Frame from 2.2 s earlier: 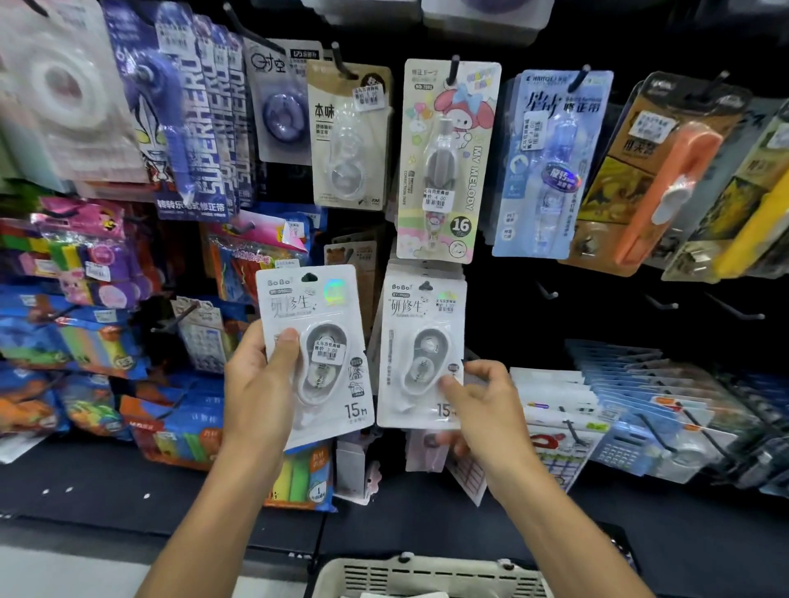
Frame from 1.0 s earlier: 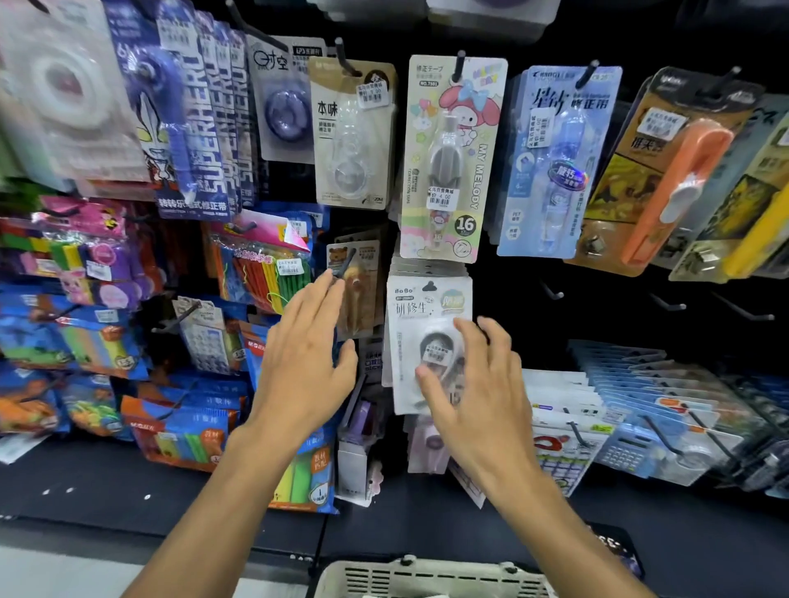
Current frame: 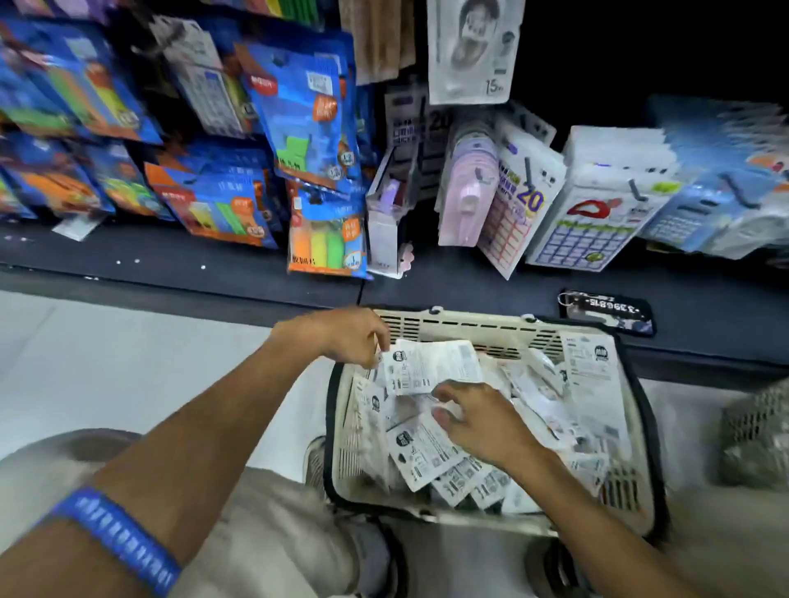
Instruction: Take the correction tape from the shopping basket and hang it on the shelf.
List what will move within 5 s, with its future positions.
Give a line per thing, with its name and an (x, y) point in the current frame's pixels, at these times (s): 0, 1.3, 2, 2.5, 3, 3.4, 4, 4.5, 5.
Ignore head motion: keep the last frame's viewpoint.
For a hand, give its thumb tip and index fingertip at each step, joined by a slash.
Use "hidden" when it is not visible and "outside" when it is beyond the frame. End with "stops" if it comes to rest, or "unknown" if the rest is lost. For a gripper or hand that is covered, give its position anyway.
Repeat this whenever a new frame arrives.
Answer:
white correction tape pack: (429, 366) (423, 358) hidden hidden (412, 328) (415, 294) (415, 356) (419, 351) (393, 272)
white correction tape pack: hidden hidden (440, 392) (421, 372) (430, 354) (445, 316) (458, 379) (461, 391) (446, 244)
white correction tape pack: hidden hidden (497, 400) (496, 338) (482, 343) (482, 340) (512, 331) (524, 337) (468, 334)
left hand: (369, 360)/(382, 351) (441, 352)/(437, 336) (463, 384)/(453, 360) (437, 352)/(431, 335) (459, 329)/(441, 315) (451, 312)/(444, 313) (454, 356)/(449, 340) (461, 339)/(457, 339) (436, 290)/(434, 279)
right hand: (434, 405)/(431, 389) (505, 413)/(506, 406) (516, 438)/(502, 422) (514, 365)/(509, 351) (477, 360)/(521, 300) (472, 356)/(470, 343) (512, 346)/(509, 326) (534, 336)/(523, 336) (469, 345)/(466, 338)

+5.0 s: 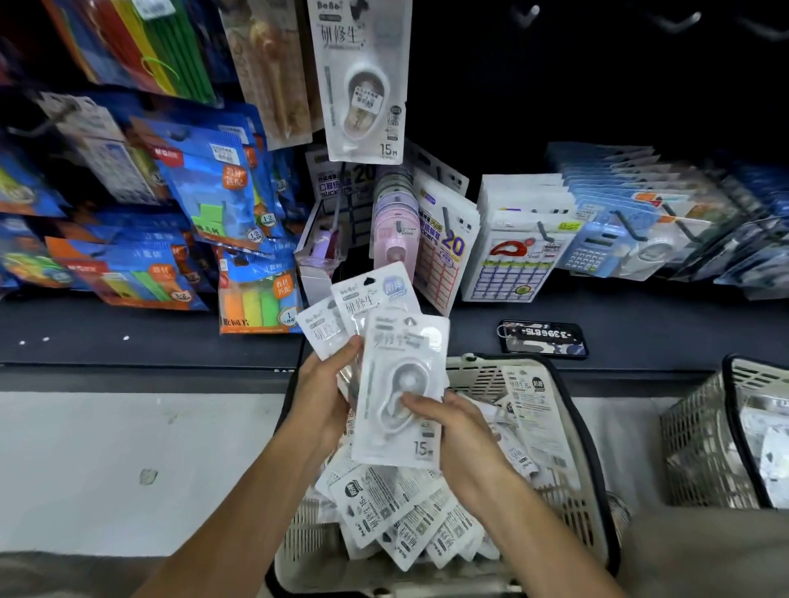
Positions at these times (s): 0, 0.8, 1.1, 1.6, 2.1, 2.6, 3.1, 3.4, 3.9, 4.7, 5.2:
white correction tape pack: (323, 330) hidden hidden hidden hidden hidden hidden hidden hidden hidden (264, 259)
white correction tape pack: (374, 296) hidden hidden hidden hidden hidden hidden hidden hidden (229, 134) (300, 150)
white correction tape pack: (402, 388) (390, 379) (365, 378) (378, 382) (365, 343) (268, 216) (196, 145) (222, 147) (272, 143) (360, 100) (356, 23)
white correction tape pack: hidden hidden (430, 427) (458, 390) (422, 360) (411, 204) (353, 103) (357, 90) (346, 34) hidden hidden
left hand: (367, 345)/(367, 331) (412, 371)/(390, 355) (387, 376)/(364, 357) (403, 387)/(375, 351) (408, 344)/(397, 329) (291, 197)/(269, 180) (199, 122)/(190, 106) (225, 118)/(217, 105) (264, 99)/(260, 103) (197, 89)/(188, 67) (243, 83)/(254, 83)
right hand: (403, 401)/(402, 392) (392, 384)/(417, 341) (456, 469)/(434, 421) (478, 345)/(473, 342) (447, 290)/(438, 289) (411, 237)/(424, 182) (357, 99)/(356, 89) (369, 140)/(400, 122) (318, 163)/(317, 134) (390, 142)/(413, 98) (333, 145)/(329, 104)

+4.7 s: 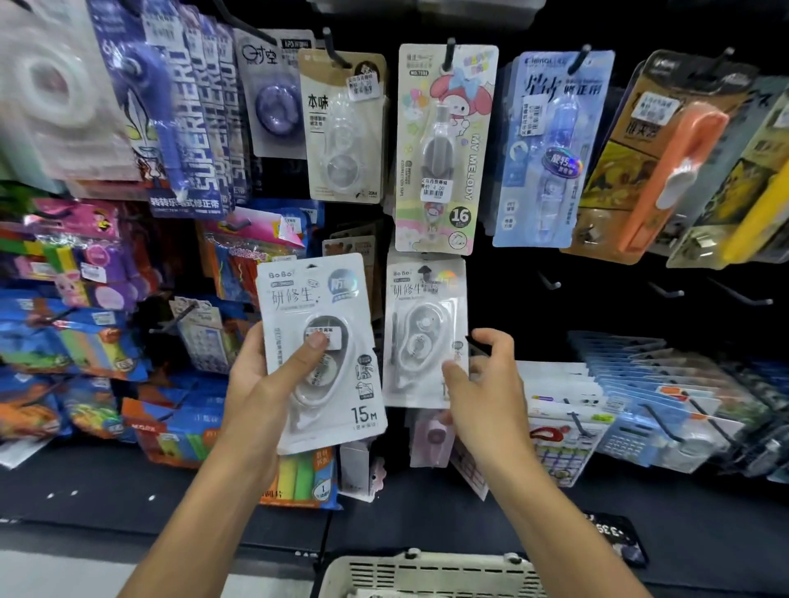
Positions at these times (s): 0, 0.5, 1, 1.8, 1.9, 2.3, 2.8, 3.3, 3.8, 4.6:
white correction tape pack: hidden (320, 443) (313, 358) (342, 364) (360, 364) (565, 355) (545, 339) (514, 366) stops
white correction tape pack: (320, 351) (374, 365) (430, 348) (423, 316) (436, 322) (433, 308) (435, 317) (432, 392) stops
white correction tape pack: (425, 333) (433, 299) hidden hidden hidden hidden hidden hidden hidden hidden
left hand: (320, 346)/(309, 317) (352, 340)/(352, 326) (280, 331)/(298, 316) (316, 332)/(338, 318) (334, 335)/(355, 320) (478, 366)/(465, 315) (472, 389)/(469, 325) outside outside outside/(416, 586)
right hand: (448, 364)/(466, 333) (407, 375)/(410, 351) (464, 359)/(453, 334) (420, 402)/(409, 356) (411, 399)/(415, 356) (568, 386)/(566, 359) (569, 380)/(577, 350) outside outside outside

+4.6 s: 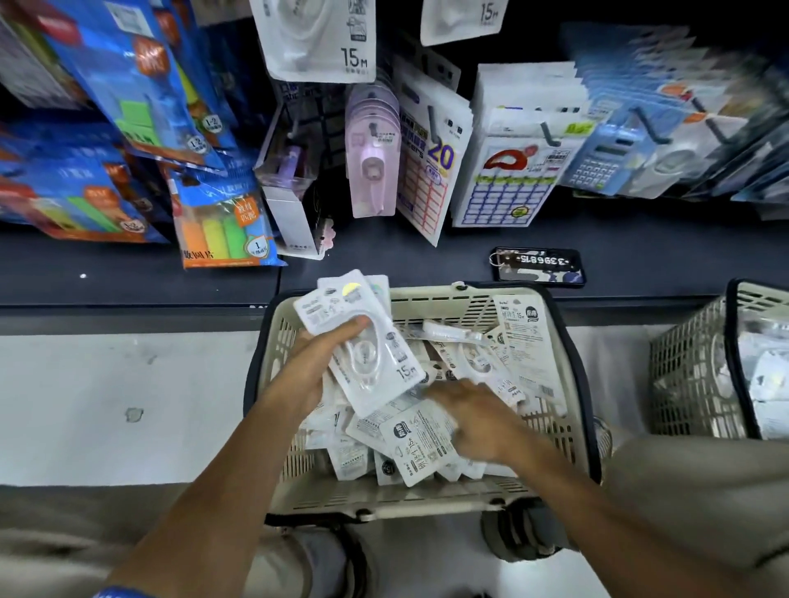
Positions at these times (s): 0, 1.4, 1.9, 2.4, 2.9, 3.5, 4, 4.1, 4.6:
white correction tape pack: (362, 343) (293, 286) (265, 270) (329, 322) (350, 316) (417, 207) (487, 103) (482, 38) outside
white correction tape pack: (376, 293) hidden hidden hidden hidden (499, 265) (532, 154) (543, 116) (542, 39)
yellow correction tape pack: hidden (374, 341) (360, 331) (394, 309) (436, 317) (547, 130) (644, 69) outside outside
left hand: (371, 327)/(360, 314) (324, 284)/(282, 256) (300, 266)/(266, 248) (362, 310)/(360, 297) (386, 323)/(381, 300) (425, 204)/(420, 185) (498, 125)/(479, 97) (495, 84)/(480, 57) (482, 10)/outside
right hand: (465, 426)/(415, 396) (358, 406)/(344, 360) (387, 338)/(373, 336) (423, 282)/(410, 289) (420, 282)/(418, 261) (579, 164)/(568, 155) (714, 78)/(674, 94) outside outside

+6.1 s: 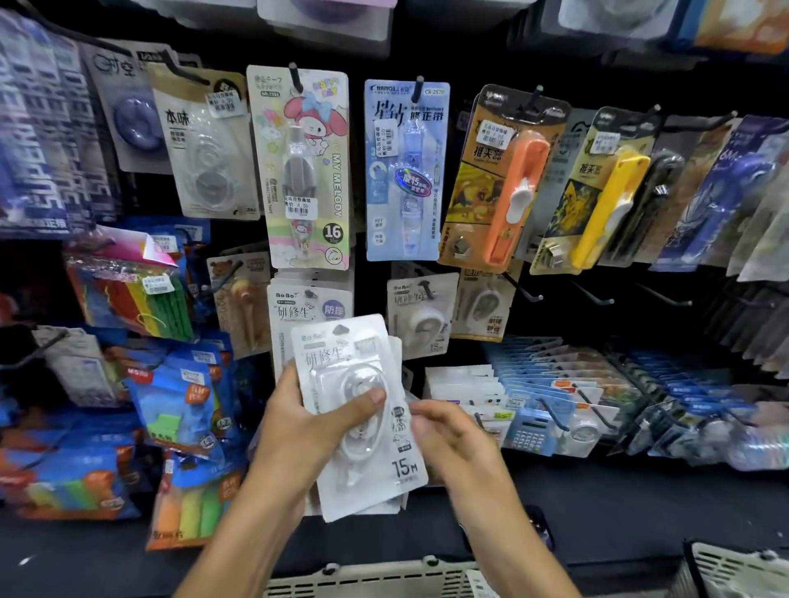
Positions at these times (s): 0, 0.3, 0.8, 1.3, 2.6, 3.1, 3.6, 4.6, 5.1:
white correction tape pack: (359, 415) (383, 376) (429, 348) (417, 273) hidden hidden hidden hidden hidden
white correction tape pack: (376, 503) (357, 474) (310, 374) (418, 367) hidden (408, 410) stops
left hand: (386, 407)/(355, 360) (370, 405)/(362, 359) (315, 368)/(303, 330) (352, 360)/(339, 326) (361, 596)/(349, 567) outside outside outside outside
right hand: (403, 421)/(411, 402) (425, 387)/(418, 389) (460, 382)/(473, 380) (440, 396)/(434, 381) outside outside outside outside outside

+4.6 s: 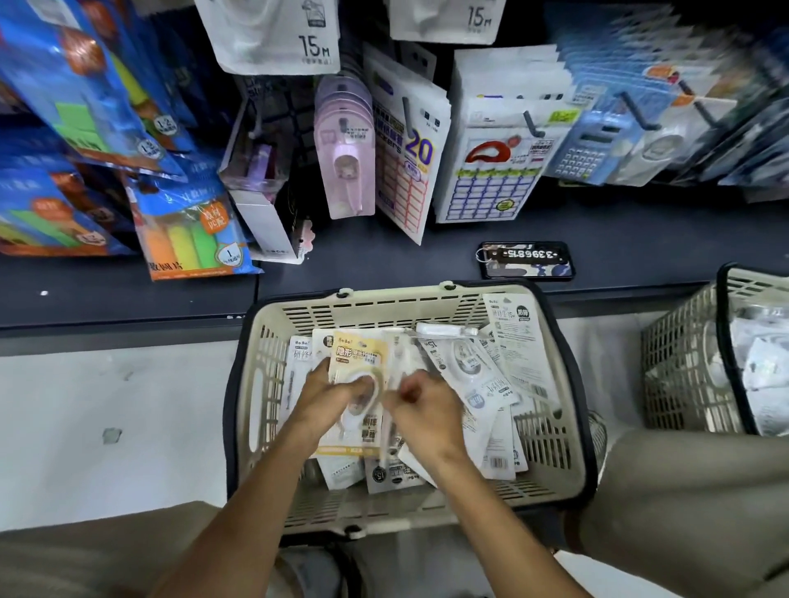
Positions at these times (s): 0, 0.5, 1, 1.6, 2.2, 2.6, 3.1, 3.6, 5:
white correction tape pack: (320, 348) hidden hidden hidden hidden hidden hidden (357, 444) outside
bunch of yellow correction tape packs: (355, 395) (364, 398) (355, 401) (376, 382) (391, 392) (363, 393) (361, 390) (368, 365) (254, 26)
white correction tape pack: hidden hidden hidden (480, 387) (480, 387) (480, 387) (462, 380) (533, 387) hidden
left hand: (372, 375)/(353, 362) (374, 376)/(360, 358) (372, 382)/(353, 362) (373, 359)/(378, 356) (388, 382)/(372, 362) (385, 375)/(376, 360) (385, 372)/(356, 353) (393, 363)/(370, 327) outside
right hand: (384, 394)/(388, 401) (443, 437)/(429, 418) (449, 413)/(430, 409) (416, 405)/(407, 400) (378, 371)/(426, 331) (397, 382)/(393, 344) (454, 391)/(487, 373) (505, 347)/(506, 343) outside

